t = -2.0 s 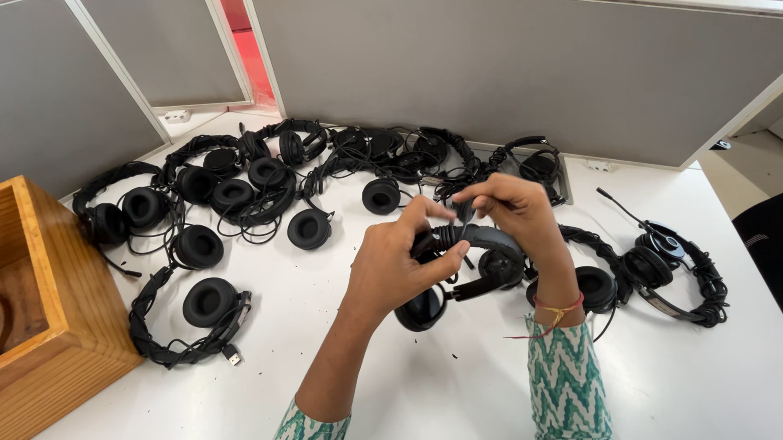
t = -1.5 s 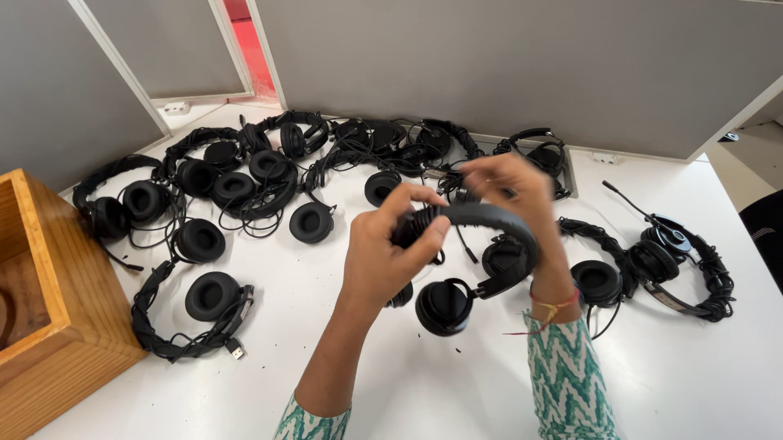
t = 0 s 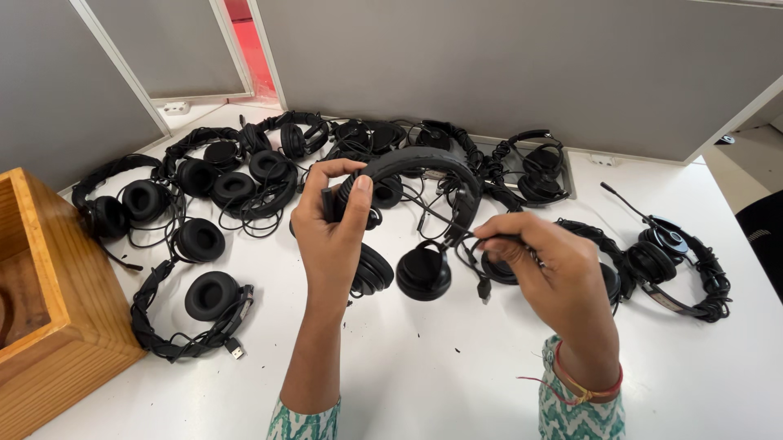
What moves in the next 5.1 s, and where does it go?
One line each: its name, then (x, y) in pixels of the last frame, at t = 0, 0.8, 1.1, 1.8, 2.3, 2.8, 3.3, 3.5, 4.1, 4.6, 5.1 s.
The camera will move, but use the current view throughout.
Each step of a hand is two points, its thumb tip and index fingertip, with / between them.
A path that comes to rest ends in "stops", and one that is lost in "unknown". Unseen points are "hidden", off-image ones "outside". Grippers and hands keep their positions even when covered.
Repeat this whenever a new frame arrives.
black headset with USB cable: (398, 165) (397, 162) (383, 152) (341, 139) (314, 128) (315, 131) (317, 134) (318, 134) (324, 137) (323, 138) (313, 137)
left hand: (365, 179)/(363, 175) (358, 178)/(355, 176) (336, 174)/(334, 173) (287, 168)/(289, 167) (245, 168)/(250, 167) (247, 172)/(250, 169) (252, 172)/(255, 169) (254, 171)/(257, 170) (263, 171)/(266, 169) (262, 172)/(266, 169) (251, 172)/(253, 169)
right hand: (499, 238)/(489, 229) (589, 216)/(573, 212) (749, 178)/(713, 198) (731, 172)/(737, 167) (628, 159)/(608, 154) (635, 170)/(602, 128) (632, 163)/(582, 136) (633, 156)/(585, 147) (617, 156)/(570, 171) (536, 190)/(525, 194) (540, 208)/(530, 196)

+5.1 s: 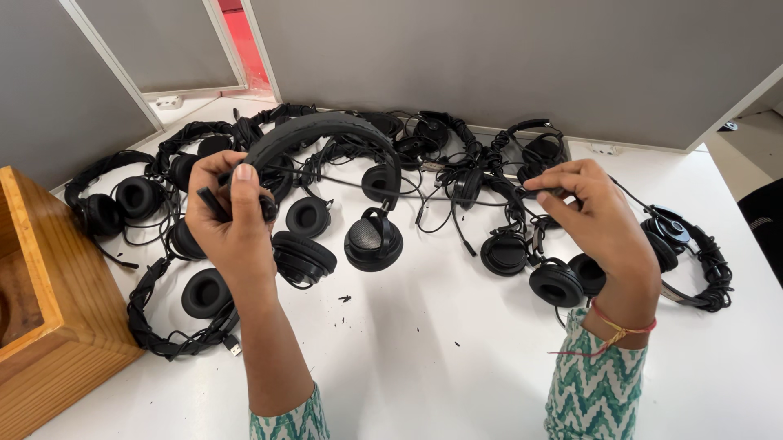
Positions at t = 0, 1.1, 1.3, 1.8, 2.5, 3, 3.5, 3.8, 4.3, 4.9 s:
black headset with USB cable: (306, 127) (309, 127) (313, 129) (312, 128) (315, 121) (383, 140) (429, 168) (428, 178) (448, 216) (462, 242)
left hand: (242, 165)/(245, 161) (244, 166)/(247, 162) (247, 167)/(250, 163) (249, 162)/(252, 160) (266, 160)/(266, 157) (342, 173)/(336, 163) (414, 189)/(389, 172) (433, 200)/(398, 171) (466, 233)/(436, 197) (469, 250)/(447, 230)
right hand: (540, 198)/(531, 186) (574, 186)/(557, 178) (572, 188)/(553, 174) (696, 153)/(665, 135) (593, 235)/(610, 252) (445, 214)/(422, 196) (432, 214)/(425, 200) (444, 222)/(446, 203) (472, 216)/(469, 202) (466, 211)/(465, 202)

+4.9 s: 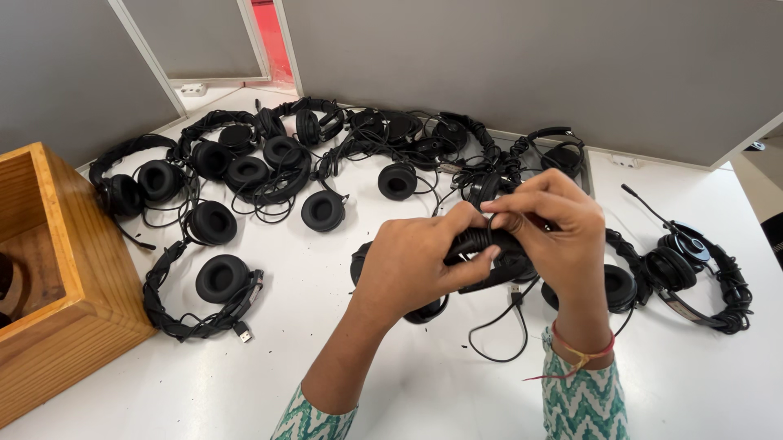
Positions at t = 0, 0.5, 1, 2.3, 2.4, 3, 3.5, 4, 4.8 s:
black headset with USB cable: (487, 242) (496, 247) (476, 207) (472, 200) (476, 205) (491, 231) (497, 249) (499, 247) (464, 188)
left hand: (494, 251)/(473, 229) (507, 262)/(492, 226) (478, 221)/(452, 193) (476, 216)/(461, 188) (487, 226)/(471, 185) (500, 247)/(482, 224) (504, 266)/(484, 226) (504, 266)/(507, 226) (451, 200)/(442, 177)
right hand: (492, 212)/(493, 202) (494, 215)/(494, 210) (506, 241)/(505, 225) (484, 235)/(489, 219) (489, 234)/(497, 221) (505, 218)/(510, 207) (501, 223)/(505, 213) (507, 223)/(500, 224) (464, 245)/(474, 201)

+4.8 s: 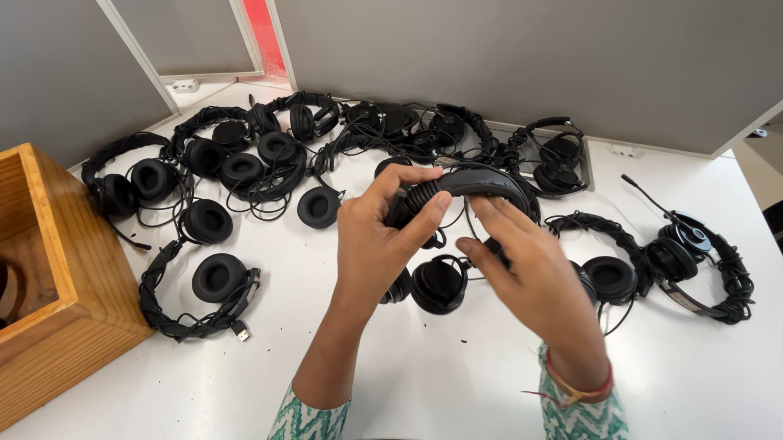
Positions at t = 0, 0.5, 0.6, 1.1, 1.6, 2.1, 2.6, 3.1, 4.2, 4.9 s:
black headset with USB cable: (458, 183) (454, 186) (451, 183) (452, 182) (457, 193) (462, 211) (464, 210) (429, 164) (423, 154) (422, 153)
left hand: (445, 196)/(435, 173) (445, 197)/(438, 175) (442, 195)/(435, 173) (451, 195)/(438, 171) (462, 208)/(450, 176) (469, 230)/(456, 191) (471, 225)/(453, 191) (415, 182)/(396, 161) (407, 179)/(387, 160) (409, 179)/(389, 161)
right hand: (459, 242)/(468, 196) (449, 234)/(445, 173) (448, 226)/(446, 202) (459, 228)/(462, 211) (471, 223)/(475, 214) (476, 218)/(481, 216) (477, 221)/(497, 205) (536, 207)/(536, 196) (467, 202)/(487, 213) (446, 198)/(442, 200)

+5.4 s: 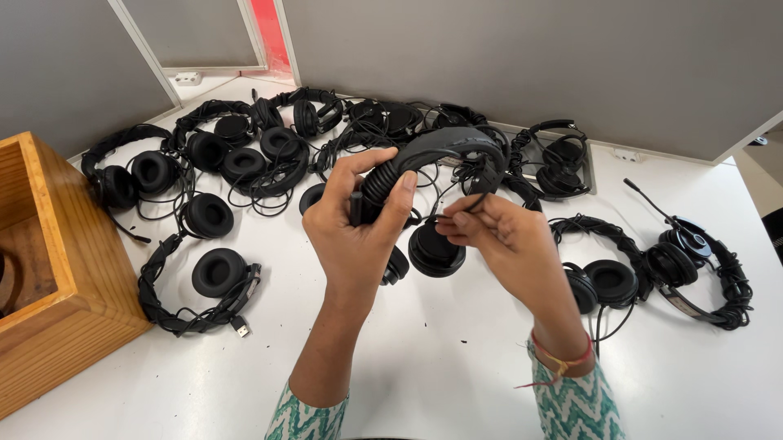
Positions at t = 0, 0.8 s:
right hand: (459, 216)/(448, 211) (539, 207)/(523, 211)

